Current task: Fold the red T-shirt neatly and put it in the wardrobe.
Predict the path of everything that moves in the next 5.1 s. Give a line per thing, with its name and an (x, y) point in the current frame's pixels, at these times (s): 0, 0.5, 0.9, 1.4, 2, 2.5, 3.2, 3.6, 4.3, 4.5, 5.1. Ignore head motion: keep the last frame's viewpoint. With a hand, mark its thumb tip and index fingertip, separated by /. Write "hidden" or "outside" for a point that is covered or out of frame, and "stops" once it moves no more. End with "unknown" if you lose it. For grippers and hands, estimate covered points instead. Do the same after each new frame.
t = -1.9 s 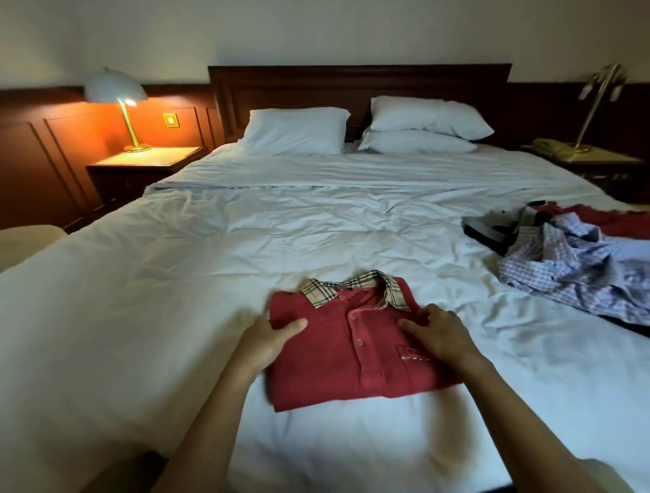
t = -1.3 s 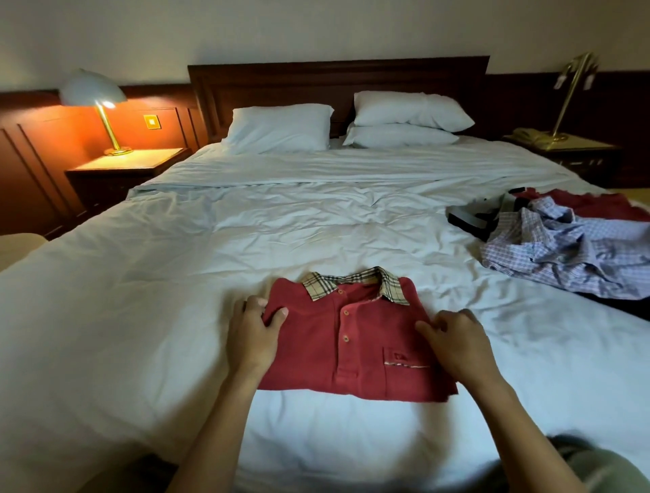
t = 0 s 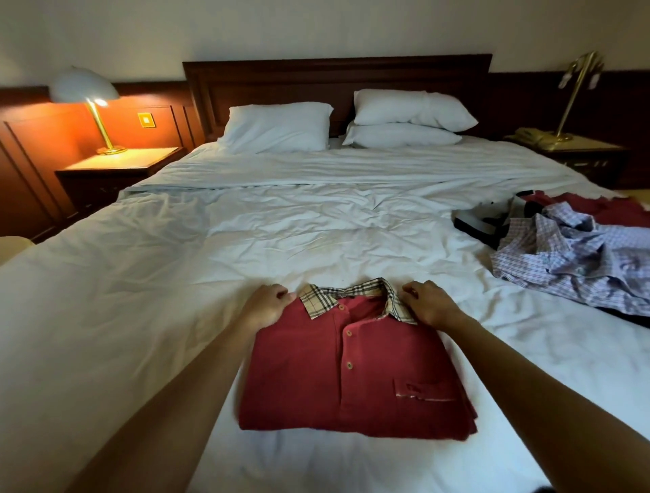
left hand: (291, 293)/(285, 297) (297, 291)/(291, 304) (298, 297)/(294, 301) (295, 276)/(290, 285) (329, 312)/(325, 294) (322, 311)/(320, 292) (312, 306)/(298, 282) (288, 331)/(265, 314) (281, 366)/(265, 343) (295, 337)/(286, 324) (320, 325)/(320, 302)
right hand: (401, 292)/(404, 296) (402, 284)/(416, 302) (401, 282)/(416, 300) (404, 277)/(419, 300) (410, 291)/(408, 286) (414, 279)/(421, 303) (414, 321)/(426, 321) (422, 358)/(442, 338) (451, 368)/(449, 364) (426, 333)/(420, 330) (356, 328)/(346, 303)

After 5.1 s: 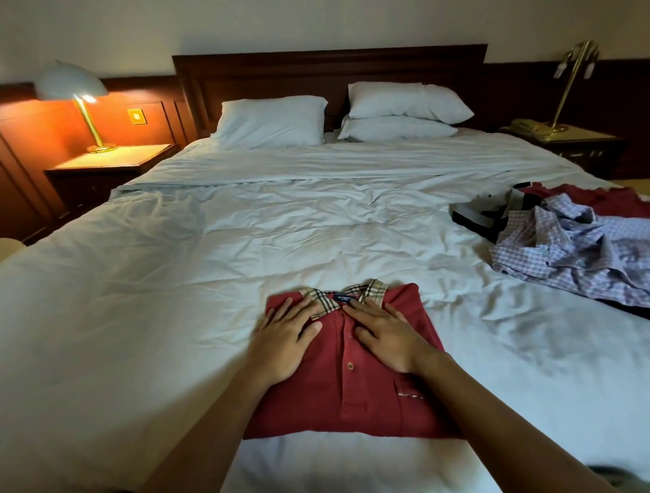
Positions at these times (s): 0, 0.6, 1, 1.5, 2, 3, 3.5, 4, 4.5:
red polo shirt with plaid collar: (350, 364) (353, 368) (352, 369) (352, 369) (353, 368) (352, 366) (351, 368) (351, 365) (267, 89)
left hand: (319, 324)/(319, 300) (314, 271)/(306, 279) (315, 288)/(312, 280) (299, 281)/(306, 277) (326, 305)/(322, 297) (310, 303)/(295, 276) (296, 289)/(289, 300) (322, 295)/(307, 304) (224, 68)/(220, 89)
right hand: (356, 326)/(345, 301) (370, 276)/(370, 273) (368, 284)/(372, 280) (372, 282)/(370, 276) (356, 309)/(357, 302) (375, 304)/(382, 277) (395, 286)/(401, 298) (360, 301)/(379, 305) (306, 83)/(307, 68)

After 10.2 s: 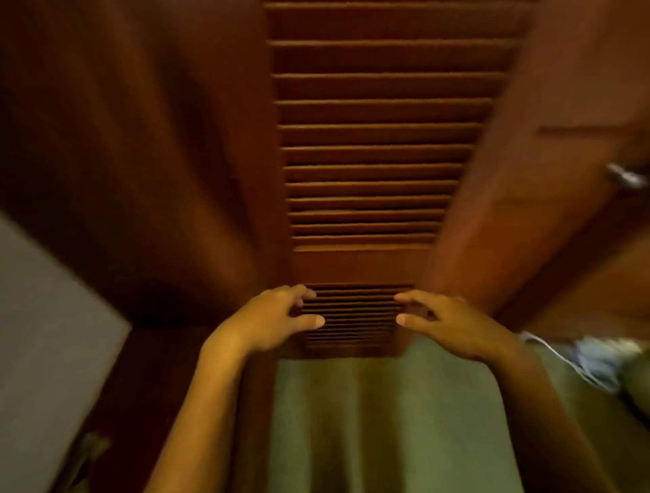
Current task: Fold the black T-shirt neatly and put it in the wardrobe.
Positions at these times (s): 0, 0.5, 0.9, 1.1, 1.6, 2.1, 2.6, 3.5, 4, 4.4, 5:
left hand: (321, 321)/(318, 296) outside unknown
right hand: (396, 319)/(392, 297) outside unknown

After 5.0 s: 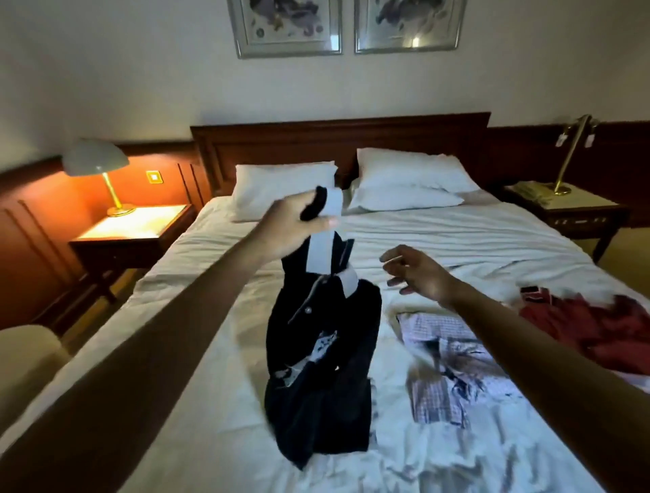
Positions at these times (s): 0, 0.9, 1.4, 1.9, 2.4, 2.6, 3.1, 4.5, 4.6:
black polo shirt with grey collar: (323, 351) (327, 414) outside outside outside (378, 484) outside outside outside
left hand: (340, 221)/(328, 217) (308, 376)/(299, 387) outside/(340, 467) (342, 487)/(329, 478) outside outside/(282, 492) outside outside outside
right hand: (391, 268)/(386, 266) (411, 389)/(410, 393) outside outside (495, 485)/(470, 488) (506, 456)/(493, 462) outside (519, 482)/(517, 452) (512, 459)/(515, 454)

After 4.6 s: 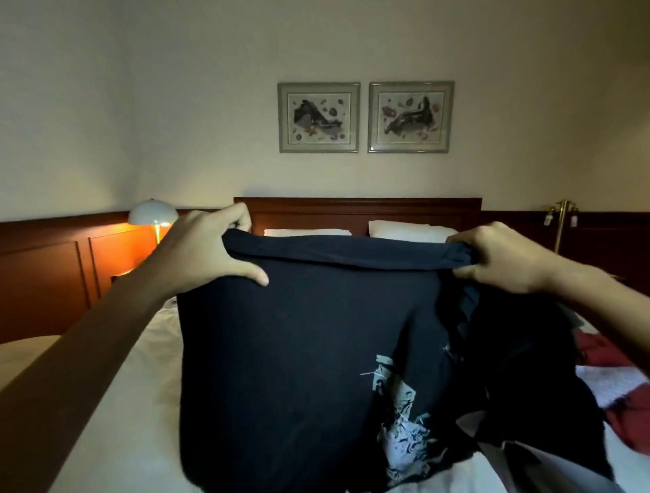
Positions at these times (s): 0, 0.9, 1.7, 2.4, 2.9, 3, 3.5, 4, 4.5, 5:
black polo shirt with grey collar: (366, 356) (338, 235) (346, 418) (334, 435) (324, 433) (324, 434) (327, 435) (329, 440) (336, 440) (337, 441)
left hand: (270, 279)/(233, 241) (256, 187)/(265, 183) (207, 439)/(215, 443) (216, 438)/(195, 454) (152, 450)/(136, 406) (193, 441)/(174, 405) (294, 456)/(284, 426) (290, 459)/(283, 429) (315, 446)/(305, 423) (317, 432)/(312, 410)
right hand: (454, 271)/(455, 267) (413, 190)/(408, 182) outside (380, 492)/(376, 459) (376, 467)/(389, 458) (375, 470)/(385, 459) outside/(400, 492) outside (436, 431)/(435, 409) (464, 419)/(462, 415)

